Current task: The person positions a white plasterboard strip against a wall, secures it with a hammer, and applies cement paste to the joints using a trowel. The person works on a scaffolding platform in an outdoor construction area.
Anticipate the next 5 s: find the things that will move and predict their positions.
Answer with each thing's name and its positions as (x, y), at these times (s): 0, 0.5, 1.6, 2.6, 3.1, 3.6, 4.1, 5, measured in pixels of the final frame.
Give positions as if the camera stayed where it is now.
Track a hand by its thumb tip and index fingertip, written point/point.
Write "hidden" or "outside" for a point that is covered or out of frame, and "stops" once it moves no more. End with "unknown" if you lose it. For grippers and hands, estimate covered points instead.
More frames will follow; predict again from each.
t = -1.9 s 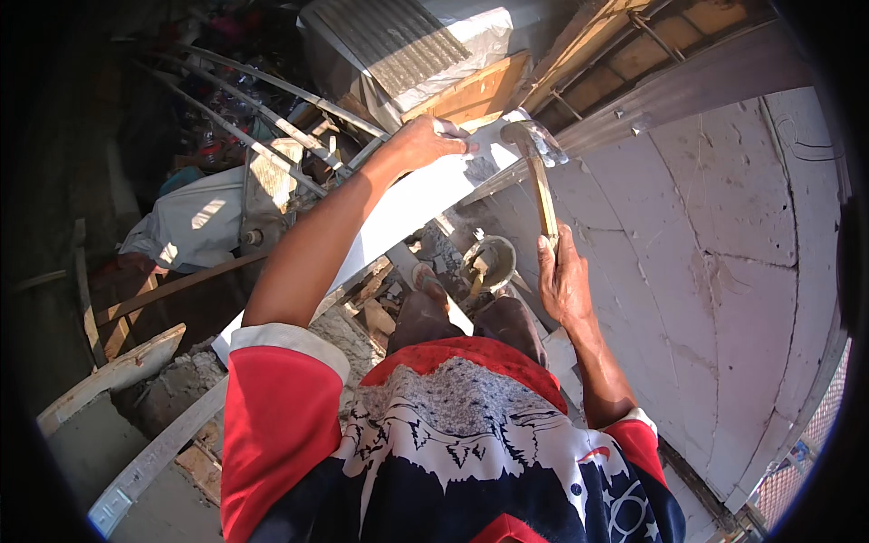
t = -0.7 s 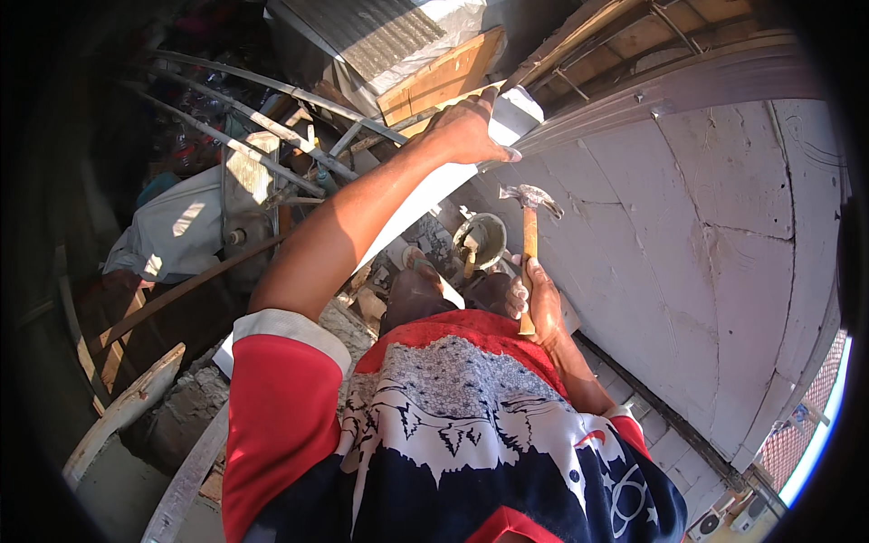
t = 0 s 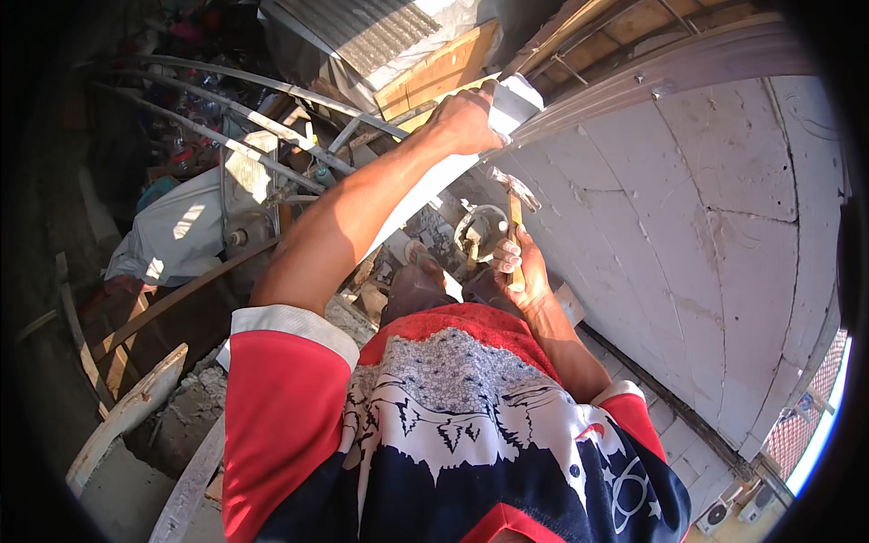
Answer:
claw hammer with wooden handle: (516, 220) (506, 212) (498, 208) (502, 205) (507, 207) (521, 301) (523, 270) (507, 216)
left hand: (502, 143)/(483, 81) (502, 141)/(482, 88) (500, 143)/(477, 90) (499, 142)/(476, 86) (499, 144)/(474, 86) (536, 183)/(538, 148) (516, 148)/(516, 113) (502, 157)/(497, 109)
right hand: (521, 224)/(509, 228) (508, 214)/(499, 220) (501, 209)/(491, 215) (504, 209)/(492, 212) (509, 216)/(496, 222) (520, 261)/(504, 262) (510, 225)/(492, 227) (513, 211)/(503, 220)

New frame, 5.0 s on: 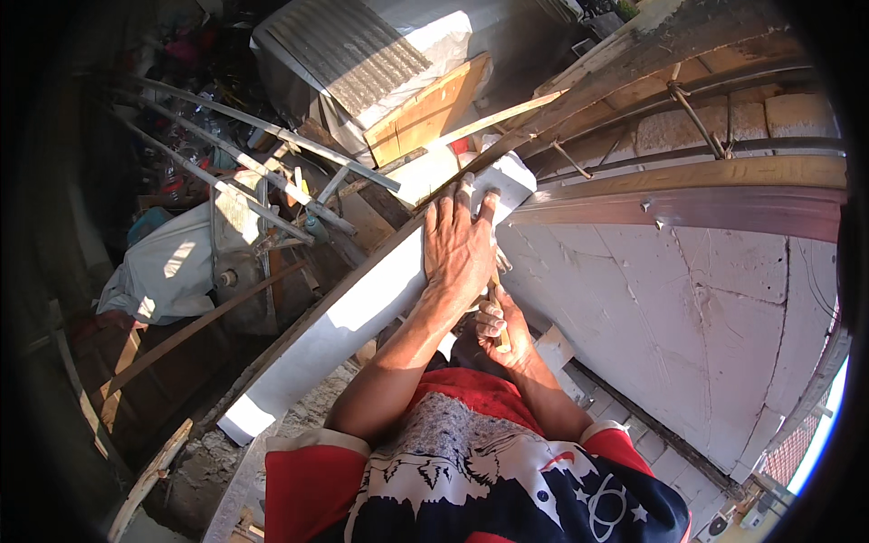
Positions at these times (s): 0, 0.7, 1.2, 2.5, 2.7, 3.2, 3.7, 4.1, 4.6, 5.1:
claw hammer with wooden handle: (496, 292) (540, 293) (626, 223) (582, 236) (621, 261) (714, 367) (716, 495) (697, 542) (734, 484) (753, 460)
long silver metal strip: hidden (794, 300) (794, 300) (794, 300) (701, 228) (754, 209) (730, 272) (756, 297) (766, 266) (747, 197)
left hand: (492, 239)/(487, 190) (481, 220)/(456, 173) (490, 221)/(462, 173) (578, 314)/(577, 283) (647, 350)/(643, 334) (698, 376)/(690, 361) (735, 423)/(721, 412) (776, 436)/(771, 419) (798, 407)/(795, 385) (790, 421)/(786, 403)
right hand: (501, 285)/(492, 296) (525, 334)/(527, 328) (586, 203)/(604, 200) (597, 250)/(657, 199) (624, 273)/(680, 227) (640, 388)/(655, 366) (688, 475)/(696, 459) (706, 520)/(714, 505) (733, 473)/(734, 468) (757, 441)/(759, 437)

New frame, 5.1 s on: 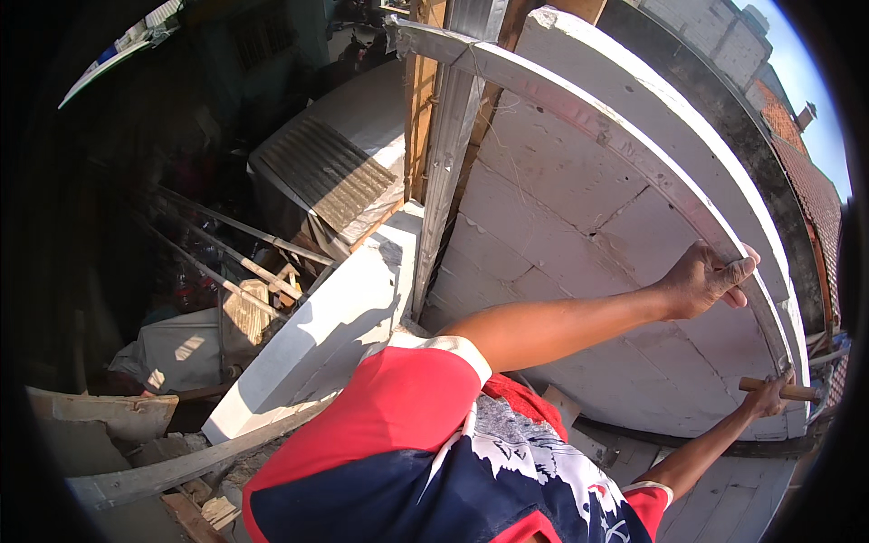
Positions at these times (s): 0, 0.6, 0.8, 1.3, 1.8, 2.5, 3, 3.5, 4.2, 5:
claw hammer with wooden handle: (794, 392) (806, 370) (810, 370) (802, 382) (780, 420) (732, 421) (708, 419) (703, 438) (820, 346) hidden
long silver metal strip: (652, 166) (660, 195) (677, 206) (681, 199) (669, 219) (652, 232) (638, 235) (683, 277) (715, 228) (726, 199)
left hand: (751, 262)/(751, 267) (750, 313)/(775, 311) (743, 270)/(771, 262) (745, 262)/(775, 266) (749, 300)/(765, 291) (441, 98)/(463, 60) (448, 65)/(458, 51) (514, 88)/(500, 52) (701, 222)/(756, 228) (805, 322)/(818, 311)
right hand: (788, 372)/(789, 368) (799, 349)/(798, 351) (800, 350)/(799, 351) (797, 359)/(797, 360) (784, 385)/(789, 385) (741, 387)/(742, 387) (715, 387)/(716, 390) (711, 409)/(709, 407) (807, 338)/(802, 349) (818, 316)/(835, 300)

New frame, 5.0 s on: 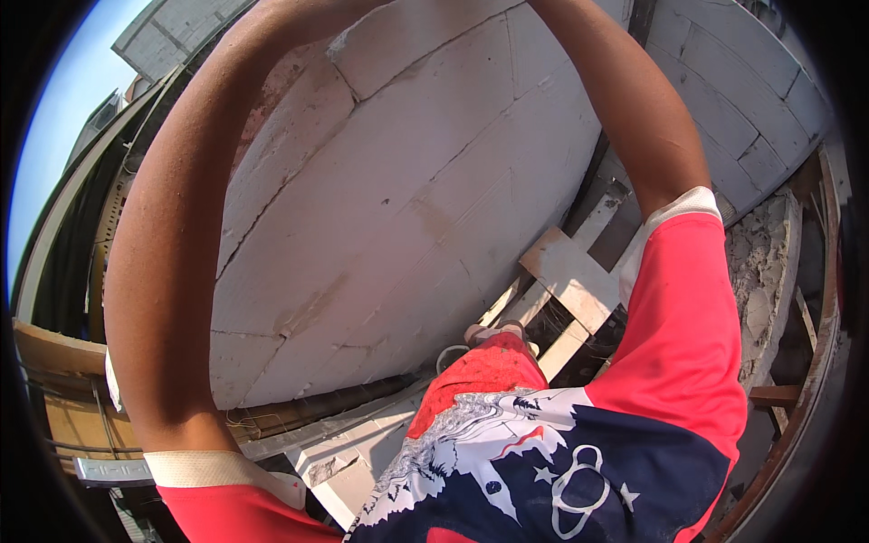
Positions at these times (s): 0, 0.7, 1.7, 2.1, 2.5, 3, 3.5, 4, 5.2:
claw hammer with wooden handle: hidden hidden (472, 5) outside outside outside outside outside (165, 136)
long silver metal strip: (258, 115) (214, 116) (280, 72) (290, 81) (292, 76) (296, 90) (304, 89) (161, 410) (154, 341)
left hand: outside outside outside outside outside outside outside outside (279, 435)/(254, 444)
right hand: outside outside outside outside outside outside outside outside (178, 121)/(169, 95)

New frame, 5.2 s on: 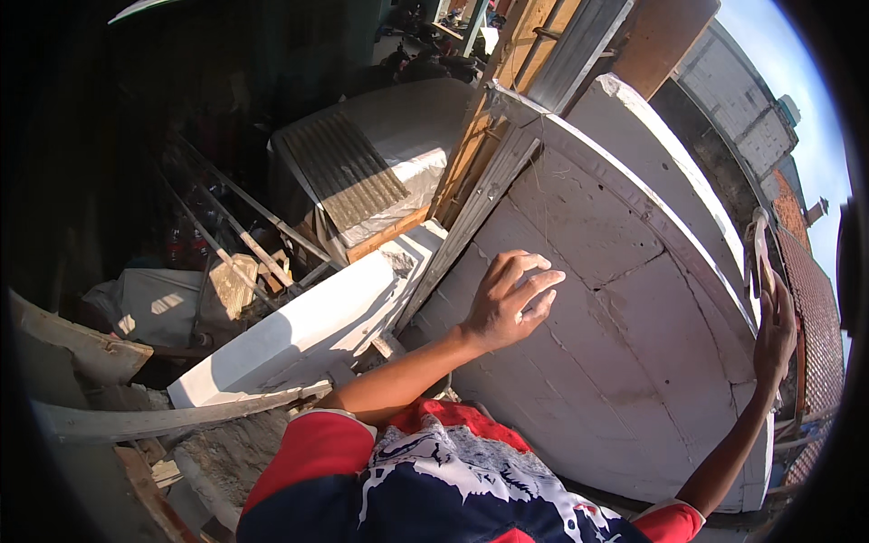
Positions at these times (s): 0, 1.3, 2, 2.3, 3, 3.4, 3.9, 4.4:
left hand: (547, 293)/(558, 274) (416, 349)/(413, 321) (430, 475)/(418, 474) (436, 480)/(422, 480) (416, 497)/(407, 493) (406, 505)/(400, 501) (411, 497)/(402, 496) (395, 381)/(384, 376)
right hand: (769, 294)/(778, 276) (753, 311)/(763, 264) (439, 351)/(431, 344) (455, 377)/(450, 372) (451, 424)/(449, 423) (447, 435)/(447, 433) (431, 425)/(432, 428) (402, 396)/(402, 401)

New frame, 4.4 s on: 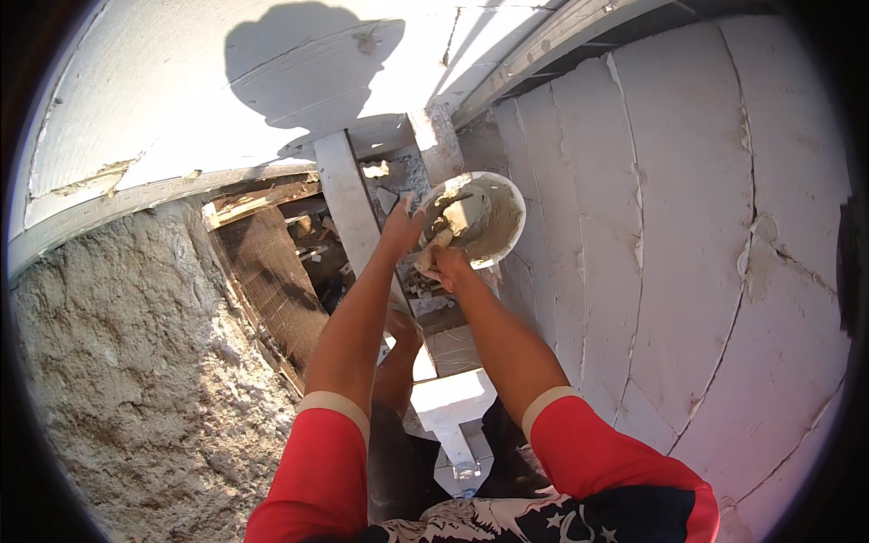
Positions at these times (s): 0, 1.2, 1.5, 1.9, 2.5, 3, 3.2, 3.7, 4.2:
small white mortar bucket: (471, 220) hidden outside outside (192, 532) outside hidden hidden hidden
trowel with wooden handle: (445, 235) outside hidden hidden hidden hidden outside hidden hidden
left hand: (426, 209)/(411, 193) (175, 511)/(142, 450) (183, 497)/(156, 442) (194, 516)/(172, 477) (204, 503)/(184, 461) (188, 526)/(164, 490) (170, 535)/(142, 501) unknown
right hand: (429, 239)/(427, 246) outside unknown

